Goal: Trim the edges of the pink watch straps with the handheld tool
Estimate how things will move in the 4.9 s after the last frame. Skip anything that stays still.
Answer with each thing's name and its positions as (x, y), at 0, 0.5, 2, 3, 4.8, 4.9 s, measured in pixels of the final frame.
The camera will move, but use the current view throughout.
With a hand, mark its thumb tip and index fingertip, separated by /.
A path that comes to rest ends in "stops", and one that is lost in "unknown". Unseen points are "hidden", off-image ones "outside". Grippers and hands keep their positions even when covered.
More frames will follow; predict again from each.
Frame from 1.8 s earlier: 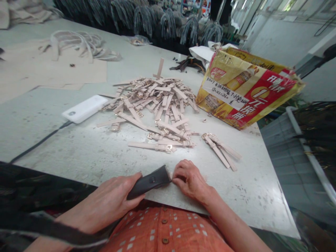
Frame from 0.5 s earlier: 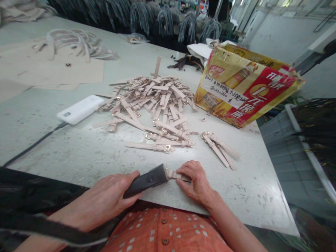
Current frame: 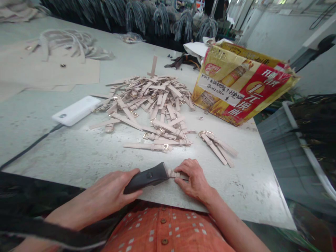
black electric trimmer: (148, 178) (153, 172) (164, 185) (157, 179) (129, 174) (126, 174)
pink buckled strap: (180, 176) (181, 176) (185, 176) (185, 176) (230, 143) (238, 143)
left hand: (141, 188)/(140, 180) (146, 182)/(144, 183) (150, 197)/(153, 194) (147, 189)/(146, 187) (124, 184)/(123, 183) (121, 184)/(120, 182)
right hand: (175, 179)/(173, 174) (175, 179)/(173, 174) (182, 180)/(169, 162) (178, 181)/(171, 163) (222, 142)/(221, 139) (204, 157)/(202, 154)

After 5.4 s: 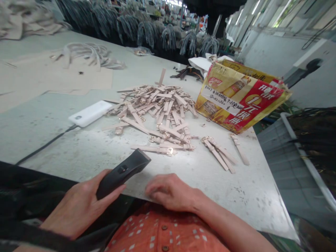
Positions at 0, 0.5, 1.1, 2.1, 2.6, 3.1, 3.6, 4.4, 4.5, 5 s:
black electric trimmer: (124, 172) (123, 175) (124, 176) (138, 187) (145, 186) (144, 191) (143, 183) (165, 188) (163, 184) (154, 197)
pink buckled strap: (154, 150) (158, 157) (152, 174) (177, 181) (174, 179) (178, 182) (180, 183) (186, 182) (186, 182) (183, 182)
left hand: (120, 182)/(117, 181) (119, 185)/(118, 182) (119, 186)/(119, 183) (131, 200)/(131, 199) (139, 197)/(135, 200) (136, 201)/(133, 204) (137, 194)/(134, 195) (150, 202)/(154, 196) (150, 196)/(151, 194) (141, 208)/(143, 203)
right hand: (152, 194)/(142, 199) (170, 169)/(166, 170) (158, 180)/(152, 176) (171, 183)/(169, 182) (173, 183)/(171, 185) (175, 187)/(169, 183) (175, 187)/(169, 181) (182, 190)/(171, 163) (181, 190)/(171, 162) (180, 190)/(169, 167)

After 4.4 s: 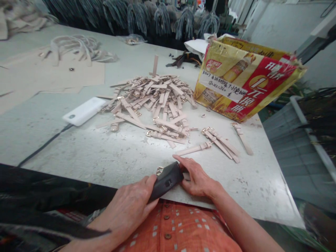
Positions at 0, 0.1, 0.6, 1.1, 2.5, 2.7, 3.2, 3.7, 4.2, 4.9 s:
black electric trimmer: (165, 182) (162, 178) (154, 190) (139, 175) hidden (139, 177) (136, 171) (153, 172) (142, 174) (149, 191)
pink buckled strap: (185, 176) (185, 176) (182, 176) (180, 175) (176, 178) (176, 177) (178, 176) (180, 174) (178, 175) (177, 181)
left hand: (150, 196)/(154, 189) (150, 191)/(151, 188) (141, 202)/(144, 197) (135, 187)/(131, 188) unknown
right hand: (183, 183)/(169, 157) (182, 183)/(170, 156) (180, 183)/(168, 161) (180, 182)/(168, 164) (177, 184)/(169, 174) (177, 183)/(169, 174) (177, 181)/(169, 173) (177, 180)/(169, 169) (176, 174)/(176, 175) (176, 181)/(174, 187)

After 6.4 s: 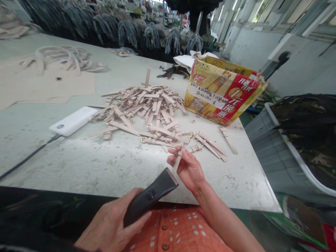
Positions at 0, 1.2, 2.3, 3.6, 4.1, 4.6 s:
black electric trimmer: (151, 195) (145, 191) (152, 193) (139, 190) stops
pink buckled strap: (180, 155) (173, 159) (180, 163) (220, 140) stops
pink buckled strap: (192, 150) (192, 150) (192, 150) (192, 150) (174, 161) (178, 172)
left hand: (146, 208)/(148, 205) (141, 205)/(141, 202) (148, 206)/(150, 201) (136, 199)/(136, 193) (138, 199)/(136, 195) (136, 202)/(136, 195)
right hand: (182, 150)/(177, 149) (175, 156)/(163, 155) (181, 155)/(179, 164) (197, 148)/(193, 145) (186, 158)/(181, 155) (181, 175)/(174, 177)

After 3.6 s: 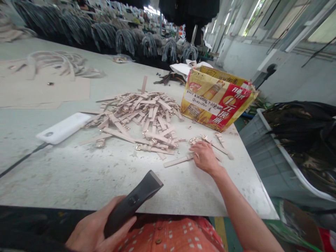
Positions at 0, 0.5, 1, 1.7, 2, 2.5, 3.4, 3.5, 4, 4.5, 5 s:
black electric trimmer: (133, 202) (133, 201) (133, 201) (120, 204) (108, 203) (126, 205) (151, 198) (149, 197) (143, 201) (138, 201) (140, 195)
pink buckled strap: (180, 160) (170, 169) (176, 180) (165, 179) (161, 183) (170, 190) (174, 187) (173, 186) (172, 188) (171, 188) (174, 187)
left hand: (130, 213)/(129, 206) (131, 213)/(129, 207) (129, 215)/(129, 208) (119, 217)/(117, 208) (105, 217)/(104, 210) (123, 219)/(123, 218) (138, 212)/(137, 215) (138, 211)/(137, 214) (131, 216)/(129, 219) (130, 214)/(127, 219) (134, 205)/(130, 208)
right hand: (194, 154)/(189, 151) (182, 166)/(178, 162) (178, 183)/(171, 186) (157, 182)/(157, 180) (152, 189)/(148, 182) (165, 192)/(154, 189) (168, 191)/(163, 194) (168, 191)/(162, 192) (165, 194)/(160, 187) (170, 192)/(164, 187) (169, 191)/(164, 186)

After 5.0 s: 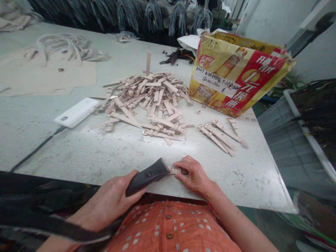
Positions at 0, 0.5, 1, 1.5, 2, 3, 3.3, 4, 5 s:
black electric trimmer: (148, 176) (156, 183) (157, 180) (151, 171) (154, 178) (143, 188) (150, 188) (154, 169) (145, 173)
pink buckled strap: (181, 171) (182, 171) (182, 171) (180, 170) (180, 171) (176, 177) (179, 176) (177, 176) (210, 137)
left hand: (142, 185)/(140, 186) (148, 195)/(148, 194) (146, 191)/(143, 195) (143, 181)/(139, 183) (145, 188)/(142, 191) (138, 200)/(136, 201) (145, 201)/(143, 201) (149, 181)/(145, 184) unknown
right hand: (176, 174)/(170, 170) (176, 175)/(168, 165) (179, 177)/(168, 155) (180, 177)/(169, 158) (177, 175)/(172, 172) (176, 179)/(174, 183) (178, 180)/(175, 175) (178, 180)/(172, 158) (208, 139)/(209, 132)

